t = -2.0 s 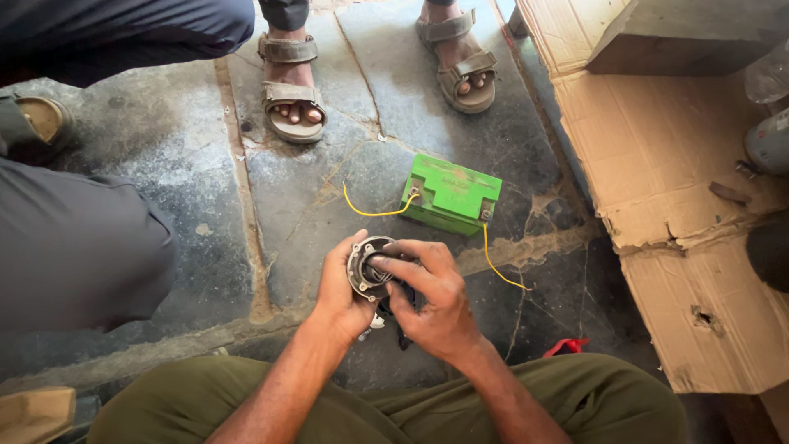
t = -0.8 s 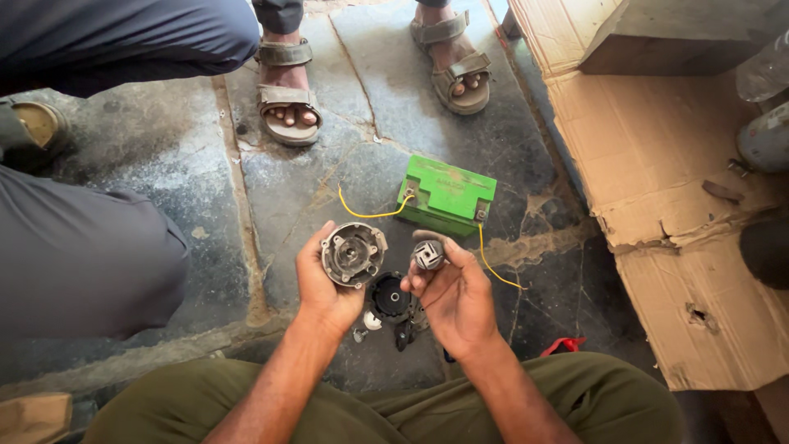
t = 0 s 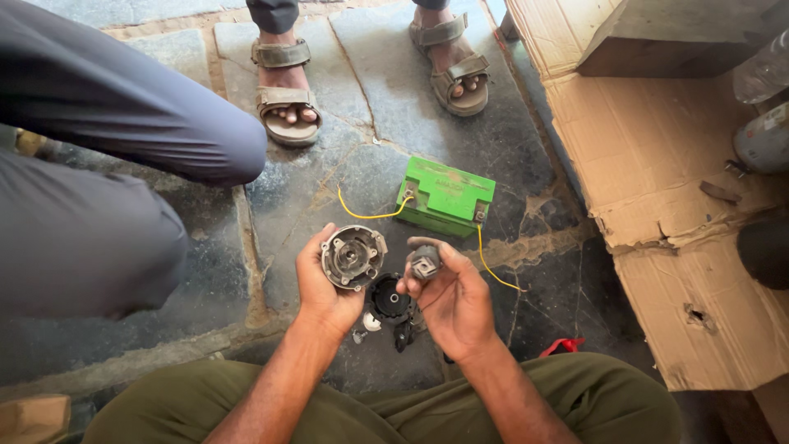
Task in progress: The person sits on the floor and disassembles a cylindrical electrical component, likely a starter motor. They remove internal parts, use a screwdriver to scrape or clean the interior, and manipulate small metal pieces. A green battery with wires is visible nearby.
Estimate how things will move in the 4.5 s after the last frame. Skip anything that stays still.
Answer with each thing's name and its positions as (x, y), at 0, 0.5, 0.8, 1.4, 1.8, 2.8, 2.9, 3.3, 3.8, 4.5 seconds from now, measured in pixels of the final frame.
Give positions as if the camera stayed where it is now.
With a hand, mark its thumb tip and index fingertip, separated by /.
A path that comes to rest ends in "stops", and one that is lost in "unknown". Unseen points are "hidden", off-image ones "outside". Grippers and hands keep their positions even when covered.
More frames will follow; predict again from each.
red cylindrical motor with metal housing: (353, 257) (358, 251) (359, 250) (372, 268) (368, 265) (368, 268) (369, 268) (368, 268) stops
small slotted metal rotor: (425, 263) (386, 262) (387, 265) (377, 270) (369, 267) stops
left hand: (327, 226)/(346, 227) (343, 229)/(338, 229) (353, 233)/(338, 232) (354, 236)/(363, 242) (350, 235)/(373, 239) (356, 233)/(369, 238) (356, 232)/(369, 238) (354, 235)/(370, 243) (350, 232)/(356, 238) (349, 234)/(368, 241)
right hand: (449, 247)/(413, 241) (396, 270)/(398, 255) (390, 270)/(398, 261) (385, 265)/(394, 258) (385, 270)/(382, 255) (372, 287)/(377, 256) (373, 288)/(378, 257) (370, 285)/(382, 258) stops

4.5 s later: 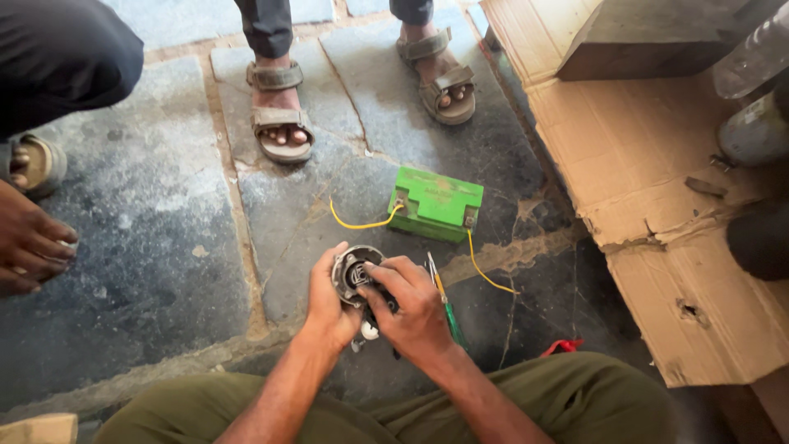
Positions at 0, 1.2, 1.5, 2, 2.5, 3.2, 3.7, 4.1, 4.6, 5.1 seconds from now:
red cylindrical motor with metal housing: (356, 274) (355, 266) (353, 266) stops
small slotted metal rotor: (357, 275) (365, 270) (365, 275) (401, 254) (406, 261) (418, 250) (437, 281) (450, 287) (414, 259) (412, 258)
left hand: (341, 244)/(359, 250) (337, 239)/(341, 249) (333, 236)/(338, 244) (319, 234)/(338, 234) (321, 233)/(340, 235) (323, 234)/(343, 236) (326, 234)/(339, 237) (325, 235)/(337, 237) (326, 234)/(350, 236) (325, 236)/(349, 238)
right hand: (364, 289)/(369, 264) (363, 288)/(376, 255) (369, 291)/(383, 262) (418, 263)/(405, 239) (430, 266)/(403, 236) (438, 250)/(409, 227) (446, 266)/(434, 266) (446, 265)/(444, 275) (422, 251)/(410, 238) (432, 256)/(396, 232)

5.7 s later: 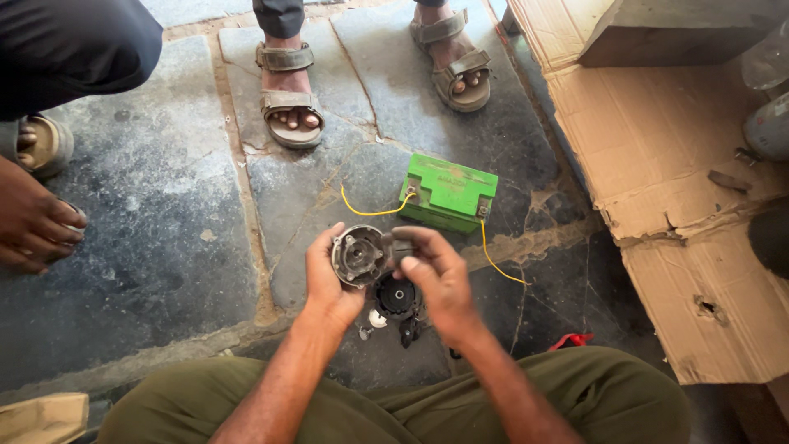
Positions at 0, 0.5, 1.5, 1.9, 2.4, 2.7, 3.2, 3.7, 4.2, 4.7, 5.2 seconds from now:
red cylindrical motor with metal housing: (360, 255) (368, 258) (370, 263) (368, 264) (371, 261) (370, 261) (306, 228) (314, 234) (330, 242) (322, 238) (311, 232)
small slotted metal rotor: (402, 250) (380, 263) (375, 264) (372, 264) (375, 261) (372, 262) (306, 228) (318, 232) (336, 242) (327, 238) (313, 233)
left hand: (337, 225)/(354, 228) (354, 227)/(358, 238) (353, 232)/(366, 239) (352, 235)/(369, 240) (355, 231)/(368, 235) (353, 228)/(367, 233) (279, 210)/(293, 206) (285, 213)/(299, 210) (304, 216)/(326, 215) (296, 211)/(311, 209) (284, 210)/(299, 206)
right hand: (405, 258)/(394, 229) (375, 278)/(386, 253) (376, 278)/(384, 254) (375, 277)/(382, 256) (378, 274)/(389, 251) (377, 269)/(392, 260) (392, 282)/(402, 262) (368, 312)/(382, 296) (367, 306)/(357, 288) (361, 268)/(359, 258) (376, 263)/(372, 244)

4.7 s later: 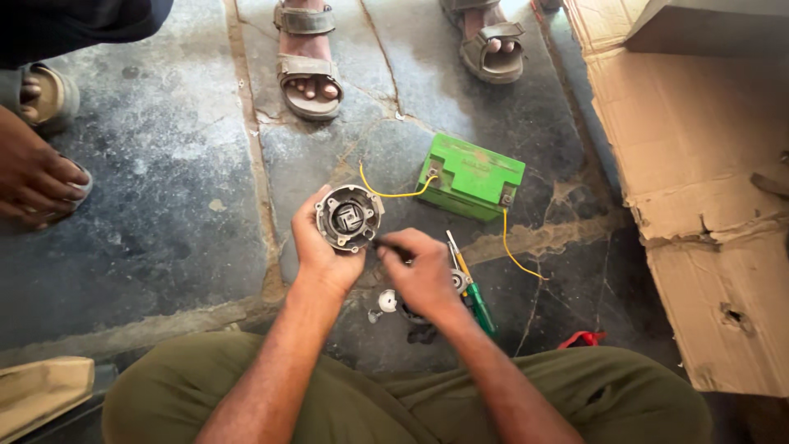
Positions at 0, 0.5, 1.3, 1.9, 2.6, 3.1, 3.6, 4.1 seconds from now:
red cylindrical motor with metal housing: (348, 217) (336, 211) (366, 224) (358, 226) (365, 270) (349, 364) (355, 382) (361, 389)
small slotted metal rotor: (348, 218) (334, 212) (367, 236) (389, 251) (389, 251) (389, 251) hidden hidden
left hand: (322, 188)/(338, 187) (310, 186)/(325, 183) (388, 224)/(346, 197) (384, 230)/(342, 201) (337, 247)/(358, 248) (286, 335)/(337, 338) (286, 354)/(329, 350) (301, 358)/(348, 347)
right hand: (385, 251)/(383, 241) (405, 246)/(402, 226) (403, 261)/(402, 254) (409, 260)/(407, 252) (385, 364)/(385, 353) (392, 373)/(397, 358) (339, 387)/(339, 372) (337, 380)/(340, 372)

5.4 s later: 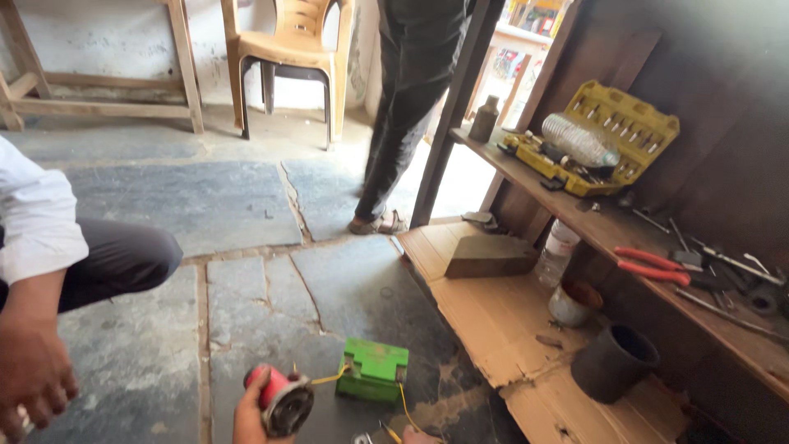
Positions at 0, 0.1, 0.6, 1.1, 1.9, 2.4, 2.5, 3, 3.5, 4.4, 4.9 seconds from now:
red cylindrical motor with metal housing: (280, 397) (267, 405) (289, 369) (290, 376) (285, 400) (284, 404) (281, 403) (297, 402) (295, 408) stops
green-handled screwdriver with yellow shaft: (393, 434) (396, 420) (342, 386) (326, 387) (313, 403) (314, 407) (313, 409) (337, 427) (355, 414) (319, 435) (328, 423)
left hand: (265, 369)/(288, 372) (256, 369)/(277, 371) (271, 348)/(284, 347) (273, 358)/(285, 355) (268, 383)/(292, 378) (266, 387)/(291, 383) (262, 386)/(287, 382) (287, 381)/(308, 386) (290, 387)/(310, 394) (277, 392)/(305, 394) (280, 390)/(309, 391)
right hand: outside/(403, 415) (395, 433)/(402, 400) (347, 408)/(353, 381) (330, 420)/(331, 394) outside/(323, 415) outside/(319, 418) outside/(316, 421) (318, 431)/(323, 414) (332, 410)/(331, 415) outside/(309, 419) (309, 437)/(315, 405)

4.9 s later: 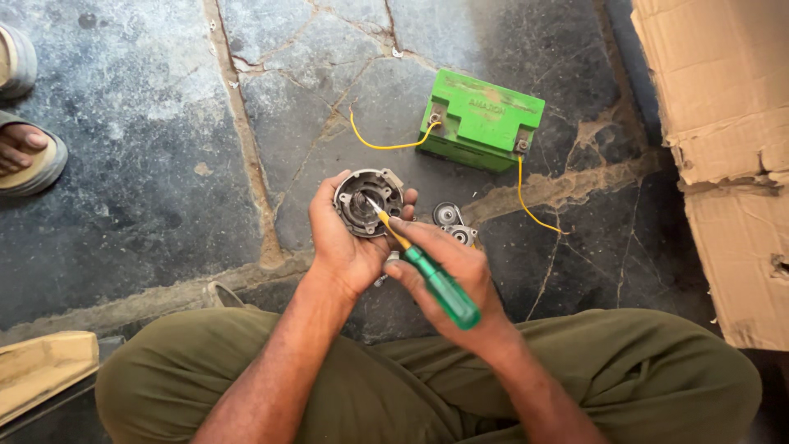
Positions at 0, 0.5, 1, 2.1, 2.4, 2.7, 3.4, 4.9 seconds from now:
green-handled screwdriver with yellow shaft: (420, 261) (439, 260) (425, 268) (418, 277) (416, 273) (423, 274) (455, 260) (425, 273)
right hand: (392, 268)/(398, 222) (414, 242)/(403, 219) (399, 262)/(395, 226) (397, 273)/(397, 240) (396, 277)/(394, 244) (397, 275)/(396, 239) (422, 235)/(424, 230) (387, 272)/(397, 236)

